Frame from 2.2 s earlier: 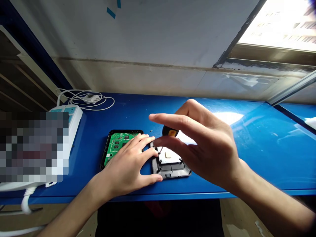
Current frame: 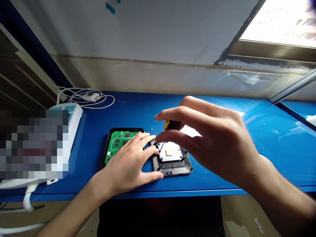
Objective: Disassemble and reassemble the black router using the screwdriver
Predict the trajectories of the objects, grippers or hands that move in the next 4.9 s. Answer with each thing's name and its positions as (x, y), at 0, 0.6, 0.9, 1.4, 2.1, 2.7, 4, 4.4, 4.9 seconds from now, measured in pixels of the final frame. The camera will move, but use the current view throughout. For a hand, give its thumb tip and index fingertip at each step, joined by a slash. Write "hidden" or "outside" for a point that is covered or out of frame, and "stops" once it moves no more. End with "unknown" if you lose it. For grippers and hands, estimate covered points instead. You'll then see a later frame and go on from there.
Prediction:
right hand: (162, 132)/(158, 120) (166, 132)/(154, 117) (160, 134)/(156, 121) (155, 139)/(152, 126) (155, 134)/(155, 124) (157, 135)/(158, 123) (160, 134)/(156, 124) (164, 136)/(155, 124) (170, 140)/(151, 124)

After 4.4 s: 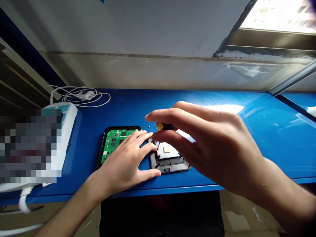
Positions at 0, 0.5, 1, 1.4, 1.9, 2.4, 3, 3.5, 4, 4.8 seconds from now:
black and yellow screwdriver: (162, 128) (162, 130) (160, 125) (162, 127) (162, 128) (160, 124) (156, 132) (156, 129) (163, 129) (150, 131)
left hand: (156, 170)/(156, 149) (156, 169)/(156, 149) (156, 169)/(155, 151) (154, 168)/(155, 149) (154, 167)/(156, 149) (154, 167)/(157, 150) (155, 168)/(156, 149) (155, 168)/(156, 151) (154, 161)/(156, 147) (148, 140)/(133, 157)
right hand: (158, 133)/(148, 121) (166, 137)/(145, 120) (162, 133)/(148, 123) (169, 138)/(156, 129) (171, 138)/(165, 137) (152, 127)/(167, 125) (154, 138)/(167, 136) (144, 131)/(169, 132) (158, 138)/(170, 135) (142, 141)/(157, 149)

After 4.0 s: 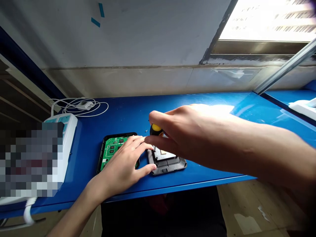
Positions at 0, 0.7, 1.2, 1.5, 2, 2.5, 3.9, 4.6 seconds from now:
black and yellow screwdriver: (156, 132) (150, 133) (151, 132) (155, 127) (179, 126) (165, 128) hidden (190, 126)
green circuit board: (114, 149) (114, 149) (114, 149) (114, 149) (114, 149) (114, 149) (122, 155) (154, 159)
black router shell tray: (115, 151) (115, 151) (115, 151) (115, 151) (115, 151) (115, 151) (119, 158) (149, 160)
left hand: (152, 163)/(153, 150) (145, 143)/(131, 159) unknown
right hand: (152, 140)/(162, 136) (138, 144)/(152, 150) (143, 139)/(158, 148) (145, 138)/(148, 137) (152, 138)/(147, 121) (143, 133)/(137, 112) (169, 129)/(168, 122) (172, 125)/(171, 124)

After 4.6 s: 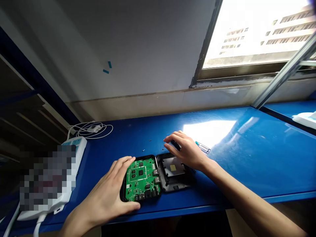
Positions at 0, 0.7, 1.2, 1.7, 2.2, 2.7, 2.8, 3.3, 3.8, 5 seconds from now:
green circuit board: (142, 179) (140, 178) (138, 178) (135, 179) (138, 163) (134, 174) (135, 174) (138, 176) (140, 181) (141, 170)
black router shell tray: (141, 180) (141, 180) (140, 180) (139, 183) (139, 184) (138, 188) stops
left hand: (134, 199)/(135, 159) (138, 202)/(137, 158) (138, 206)/(138, 157) (137, 204)/(138, 157) (138, 207)/(132, 150) (135, 189)/(133, 147) (136, 189)/(133, 148) (136, 189)/(131, 150) (145, 186)/(148, 151) (138, 184)/(127, 149)
right hand: (165, 145)/(165, 144) (168, 192)/(160, 173) (171, 192)/(159, 172) (165, 181)/(150, 167) (164, 166)/(154, 148) (167, 174)/(153, 150) (167, 175)/(153, 151) (161, 189)/(150, 147) (159, 190)/(145, 150) (163, 183)/(158, 139)

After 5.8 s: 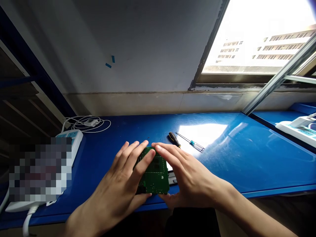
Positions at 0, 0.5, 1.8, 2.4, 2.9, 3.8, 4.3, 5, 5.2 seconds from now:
green circuit board: (153, 172) (131, 179) (139, 163) (139, 171) (140, 170) (140, 169) (140, 170) (140, 172) (138, 173)
left hand: (145, 181)/(155, 151) (143, 219)/(128, 137) (135, 192)/(128, 150) (134, 193)/(130, 150) (135, 194)/(130, 152) (135, 194)/(129, 151) (136, 196)/(130, 153) (134, 196)/(132, 153) (132, 196)/(132, 154)
right hand: (162, 188)/(155, 145) (157, 202)/(152, 150) (159, 167)/(148, 143) (161, 173)/(147, 150) (161, 173)/(145, 149) (161, 172)/(146, 151) (161, 172)/(148, 150) (160, 176)/(147, 152) (157, 177)/(148, 153)

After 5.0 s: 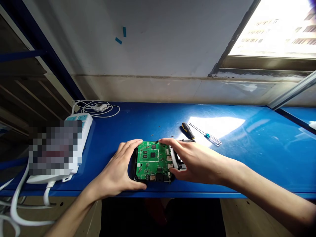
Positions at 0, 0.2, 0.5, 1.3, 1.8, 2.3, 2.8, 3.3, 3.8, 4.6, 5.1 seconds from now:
black router shell tray: (152, 164) (150, 164) (150, 163) (148, 164) (150, 164) (151, 164) (158, 164) stops
black router cover with metal plate: (181, 160) (181, 160) (181, 160) (181, 160) (181, 160) (188, 158) (189, 157) (168, 133) (165, 134) (180, 137) (178, 137)
left hand: (145, 182)/(143, 141) (143, 182)/(143, 142) (143, 186)/(142, 143) (141, 184)/(140, 142) (140, 185)/(145, 155) (142, 186)/(146, 154) (149, 181)/(145, 143) (151, 152)/(161, 111) (146, 160)/(153, 118) (174, 164)/(185, 110) (182, 175)/(160, 100)
right hand: (172, 167)/(159, 141) (170, 167)/(160, 142) (170, 166)/(160, 143) (168, 168)/(159, 143) (169, 167)/(159, 149) (196, 178)/(180, 135) (191, 174)/(182, 131) (164, 153)/(162, 114) (174, 163)/(178, 116) (175, 168)/(191, 109) (170, 176)/(185, 113)

